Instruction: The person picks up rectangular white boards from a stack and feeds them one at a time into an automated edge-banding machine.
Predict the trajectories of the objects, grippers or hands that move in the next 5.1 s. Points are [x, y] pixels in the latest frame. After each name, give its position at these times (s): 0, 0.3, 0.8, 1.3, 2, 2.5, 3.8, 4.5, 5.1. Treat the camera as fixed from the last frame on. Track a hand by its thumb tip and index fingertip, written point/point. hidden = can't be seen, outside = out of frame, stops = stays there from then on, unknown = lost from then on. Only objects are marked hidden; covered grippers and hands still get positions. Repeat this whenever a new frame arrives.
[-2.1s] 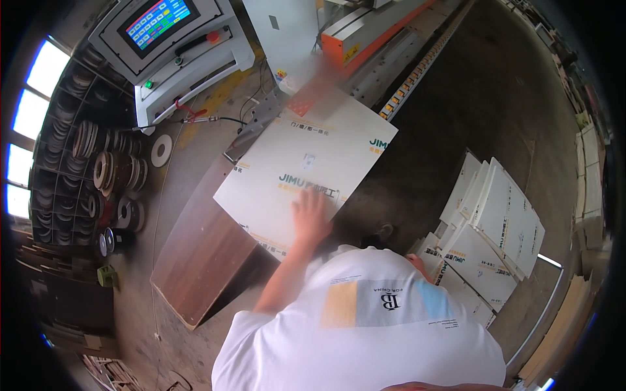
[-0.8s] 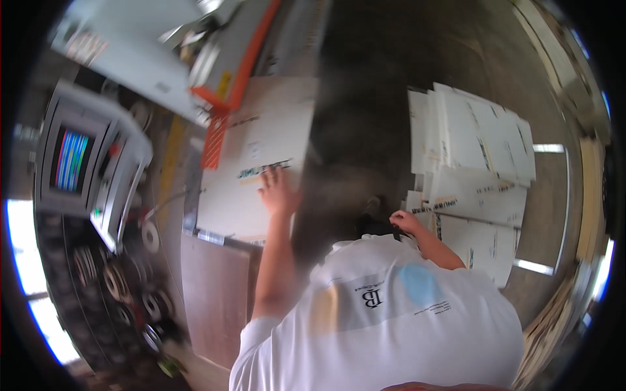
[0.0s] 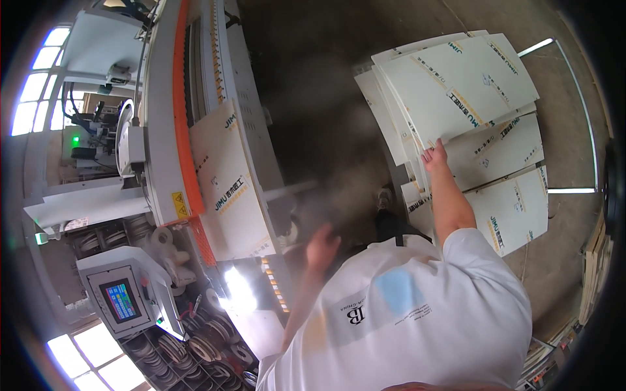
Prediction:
white rectangular board: [458, 86] [456, 88] [425, 138] [357, 216] [286, 296] [280, 309] [273, 295] [263, 270] [236, 218]
left hand: [334, 235]/[324, 222] [350, 221]/[345, 211] [354, 185]/[359, 189] [310, 257]/[320, 258] [327, 327]/[330, 318] [325, 334]/[338, 324] [351, 318]/[330, 322] [335, 287]/[311, 289] [300, 266]/[274, 266]
right hand: [436, 136]/[428, 142] [431, 149]/[422, 152] [410, 194]/[399, 197] [451, 184]/[444, 185] [345, 213]/[349, 216] [321, 231]/[333, 233] [317, 239]/[315, 227] [383, 214]/[384, 203] [409, 217]/[412, 215]

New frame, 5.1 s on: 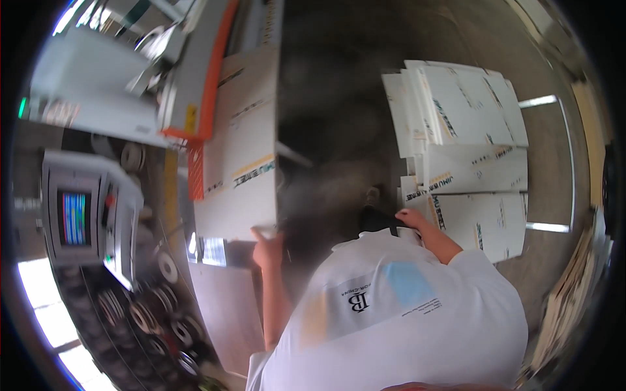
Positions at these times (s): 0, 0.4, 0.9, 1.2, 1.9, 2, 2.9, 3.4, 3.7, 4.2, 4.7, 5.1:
white rectangular board: [243, 147] [256, 13] [256, 13] [256, 13] [256, 13] [256, 13] [256, 13] [256, 13] [256, 13] [256, 13] [256, 13] hidden
white rectangular board: [471, 106] [471, 106] [472, 99] [468, 100] [429, 133] [416, 144] [279, 245] [261, 253] [261, 260] [249, 265] [252, 232] [253, 200]
left hand: [282, 234]/[252, 229] [297, 219]/[290, 206] [321, 222]/[318, 211] [352, 179]/[352, 178] [344, 174]/[339, 183] [334, 184]/[332, 194] [295, 298]/[301, 292] [295, 299]/[297, 292] [297, 301]/[291, 304] [323, 293]/[303, 284] [321, 268]/[303, 256] [318, 240]/[299, 227]
right hand: [397, 214]/[399, 215] [430, 156]/[427, 158] [443, 156]/[433, 157] [427, 164]/[415, 165] [456, 191]/[443, 190] [452, 190]/[441, 189] [356, 182]/[354, 184] [314, 187]/[315, 184] [326, 191]/[329, 188] [326, 221]/[322, 213] [327, 189]/[322, 183] [331, 167]/[324, 165]

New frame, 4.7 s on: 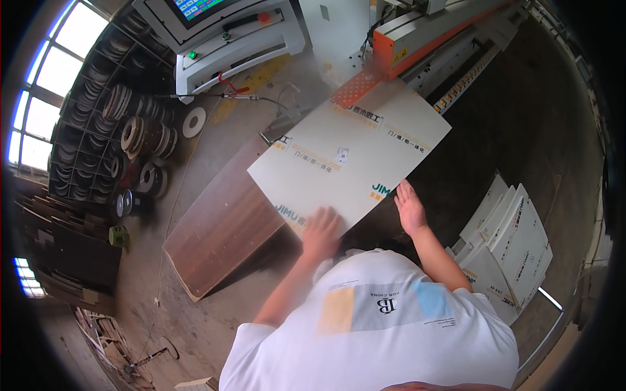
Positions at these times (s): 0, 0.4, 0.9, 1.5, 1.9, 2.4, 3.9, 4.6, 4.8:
white rectangular board: [352, 156] [370, 138] [404, 107] [490, 55] stops
white rectangular board: [523, 244] [523, 244] [523, 244] [523, 244] [521, 229] [528, 224] [372, 179] [338, 174] [334, 180]
left hand: [338, 237]/[337, 215] [361, 214]/[361, 191] [373, 176]/[374, 155] [395, 158]/[404, 144] [373, 218]/[373, 213] [447, 202]/[442, 202] [296, 227]/[307, 225] [289, 225]/[290, 226] [298, 231]/[300, 236]
right hand: [412, 188]/[403, 181] [423, 178]/[415, 171] [406, 261]/[406, 263] [461, 241]/[454, 239] [471, 245]/[463, 240] [453, 237]/[443, 229] [421, 204]/[412, 206] [399, 174]/[398, 175] [398, 203]/[396, 203]

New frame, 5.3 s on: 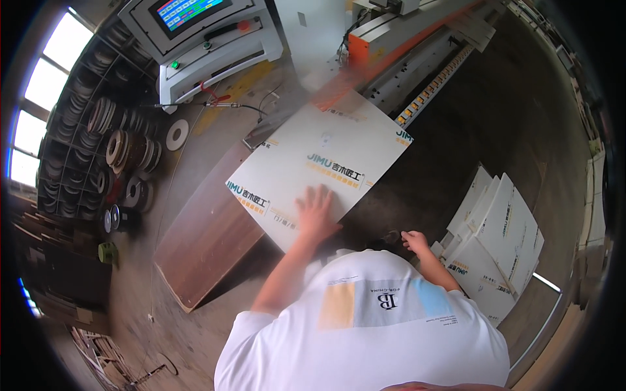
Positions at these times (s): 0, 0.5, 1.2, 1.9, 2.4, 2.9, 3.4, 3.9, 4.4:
white rectangular board: [321, 168] [338, 149] [381, 102] [473, 47] stops
white rectangular board: [512, 230] [512, 230] [512, 230] [484, 224] [475, 222] [475, 213] [450, 209] [411, 197] [348, 189]
left hand: [338, 223]/[330, 192] [348, 204]/[346, 171] [363, 150]/[361, 116] [354, 227]/[347, 227] [359, 188]/[358, 186] [419, 203]/[415, 203] [392, 185]/[386, 192] [329, 204]/[332, 213] [275, 255]/[282, 255]
right hand: [402, 232]/[402, 238] [400, 238]/[401, 239] [400, 253]/[395, 258] [457, 233]/[446, 230] [445, 237]/[433, 233] [421, 231]/[410, 224] [444, 271]/[436, 264] [438, 255]/[429, 251] [412, 214]/[404, 219]

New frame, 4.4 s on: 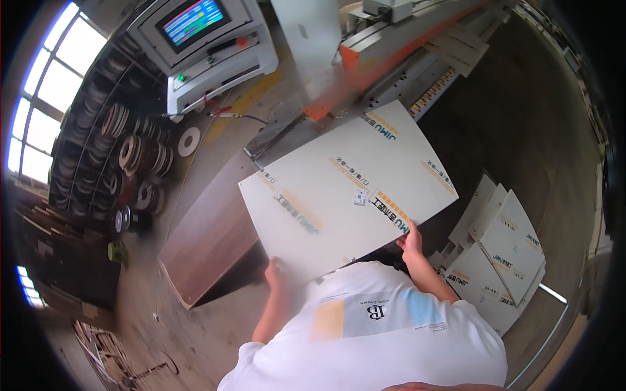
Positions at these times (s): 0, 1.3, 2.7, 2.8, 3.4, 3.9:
white rectangular board: [344, 194] [316, 189] [381, 117] [466, 49] stops
white rectangular board: [448, 321] [448, 321] [448, 321] [448, 321] [448, 321] [447, 308]
left hand: [274, 256]/[281, 257] [279, 269]/[287, 274] [338, 186]/[340, 196] [345, 185]/[345, 192] [328, 220]/[327, 222] [331, 226]/[328, 227]
right hand: [410, 219]/[402, 224] [391, 206]/[386, 202] [394, 272]/[385, 274] [383, 267]/[372, 270] [362, 302]/[357, 299] [378, 295]/[374, 289]

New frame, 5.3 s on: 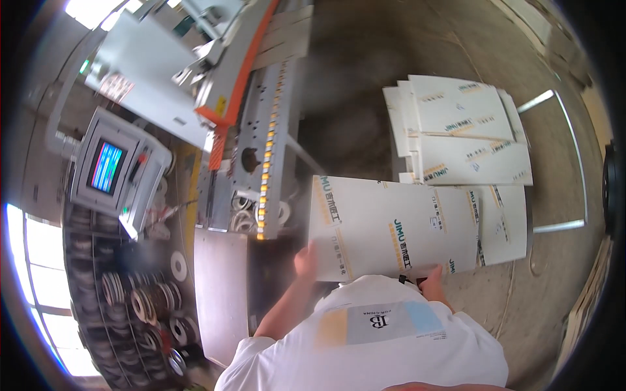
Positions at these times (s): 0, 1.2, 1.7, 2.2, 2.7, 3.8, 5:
white rectangular board: [396, 227] [228, 245] [207, 232] [240, 202] [236, 179] [287, 76] [287, 76]
white rectangular board: [504, 223] [504, 223] [504, 223] [504, 223] [504, 223] [470, 208] [391, 221]
left hand: [311, 241]/[316, 252] [272, 308]/[278, 303] [284, 307]/[295, 306] [281, 276]/[292, 275] [281, 240]/[293, 250] [301, 245]/[300, 249] [312, 235]/[314, 242]
right hand: [438, 258]/[427, 254] [307, 216]/[309, 212] unknown

